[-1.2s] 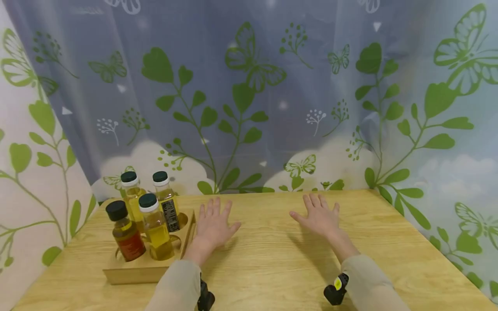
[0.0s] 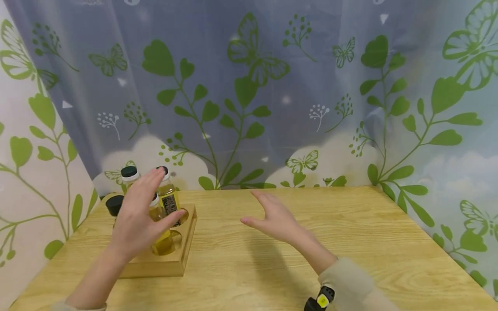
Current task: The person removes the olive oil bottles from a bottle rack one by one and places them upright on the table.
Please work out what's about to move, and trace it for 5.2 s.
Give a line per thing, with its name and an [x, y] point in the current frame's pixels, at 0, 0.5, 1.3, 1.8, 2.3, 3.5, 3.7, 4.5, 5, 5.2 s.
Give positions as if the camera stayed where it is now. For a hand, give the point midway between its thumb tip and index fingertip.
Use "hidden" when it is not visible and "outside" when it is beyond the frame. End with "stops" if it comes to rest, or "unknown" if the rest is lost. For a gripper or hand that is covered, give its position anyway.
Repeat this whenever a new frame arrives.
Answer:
wooden four-hole bottle rack: [154, 251] [154, 251] [153, 248] [153, 248] [153, 247] [155, 249] [158, 249] [176, 250] [197, 248] [206, 248]
green-capped oil bottle with black label: [169, 201] [169, 201] [169, 201] [169, 201] [169, 201] [170, 203] [172, 203] [191, 201] [214, 198] [223, 197]
green-capped yellow oil bottle: [159, 227] [159, 227] [159, 227] [159, 227] [159, 227] [159, 226] [163, 227] [186, 226] [211, 225] [219, 224]
green-capped yellow oil bottle: [135, 195] [135, 195] [135, 195] [135, 195] [135, 195] [138, 200] [140, 200] [160, 200] [184, 197] [192, 196]
dark oil bottle with red label: [119, 220] [119, 220] [119, 220] [119, 220] [119, 220] [129, 231] [132, 231] [155, 231] [180, 229] [190, 228]
left hand: [178, 190] [110, 186] [124, 235] [137, 243] [139, 243] [140, 243] [142, 243] [158, 242] [178, 242] [186, 241]
right hand: [246, 201] [213, 209] [184, 235] [182, 242] [182, 240] [184, 241] [187, 241] [206, 240] [229, 238] [238, 238]

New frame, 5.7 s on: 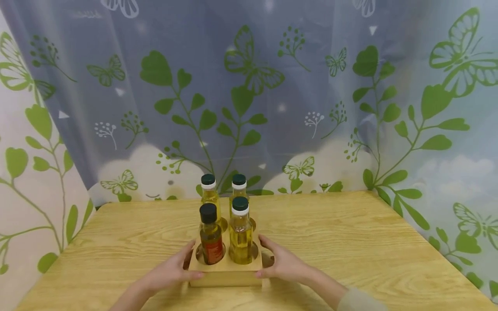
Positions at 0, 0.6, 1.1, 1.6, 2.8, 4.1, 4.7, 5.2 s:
wooden four-hole bottle rack: [226, 256] [235, 258] stops
green-capped oil bottle with black label: [239, 202] [246, 201] [247, 201] [247, 201] [248, 198] [300, 195] [315, 204] [318, 203]
green-capped yellow oil bottle: [240, 233] [251, 234] stops
dark oil bottle with red label: [211, 237] [221, 238] stops
right hand: [256, 246] [265, 246] [269, 238] [262, 204] [250, 198] [298, 185] [312, 192] [316, 191]

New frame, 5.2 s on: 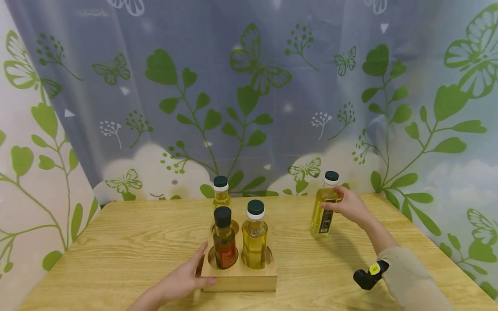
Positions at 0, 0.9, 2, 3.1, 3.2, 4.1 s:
right hand: [322, 193] [333, 196] [289, 200] [251, 226] [251, 227] [257, 218]

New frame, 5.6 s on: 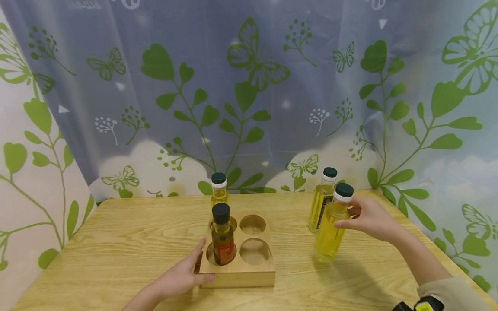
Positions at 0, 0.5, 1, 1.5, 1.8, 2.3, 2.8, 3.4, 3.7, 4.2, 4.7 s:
green-capped yellow oil bottle: [333, 225] [341, 233] stops
right hand: [330, 210] [337, 218] [337, 219] [345, 218] [354, 215] [350, 216] [316, 211] [277, 198] [264, 198] [248, 200] [242, 200]

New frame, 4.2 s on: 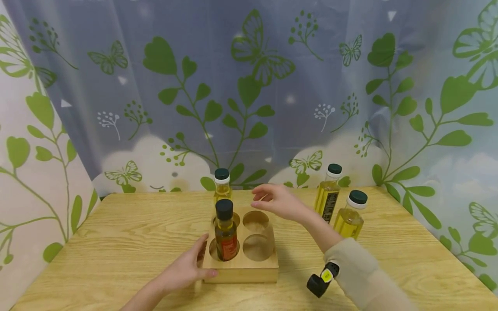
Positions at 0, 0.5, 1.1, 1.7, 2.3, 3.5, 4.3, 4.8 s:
green-capped yellow oil bottle: [223, 196] [223, 196] [224, 197] [228, 194] [252, 185] [289, 196] [286, 202] [286, 202]
right hand: [252, 197] [245, 196] [226, 192] [230, 188] [256, 170] [289, 182] [287, 188] [290, 187]

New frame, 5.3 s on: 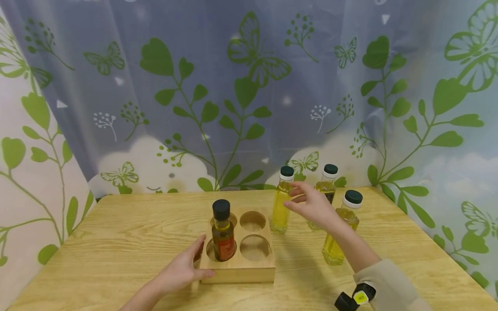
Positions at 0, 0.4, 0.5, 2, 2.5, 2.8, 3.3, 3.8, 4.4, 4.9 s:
dark oil bottle with red label: [223, 232] [223, 232] [223, 232] [228, 226] [244, 205] [260, 199] [289, 205] [292, 225] [293, 236] [293, 236]
right hand: [284, 192] [254, 210] [249, 212] [227, 217] [244, 196] [259, 191] [288, 198] [291, 214] [291, 224] [292, 224]

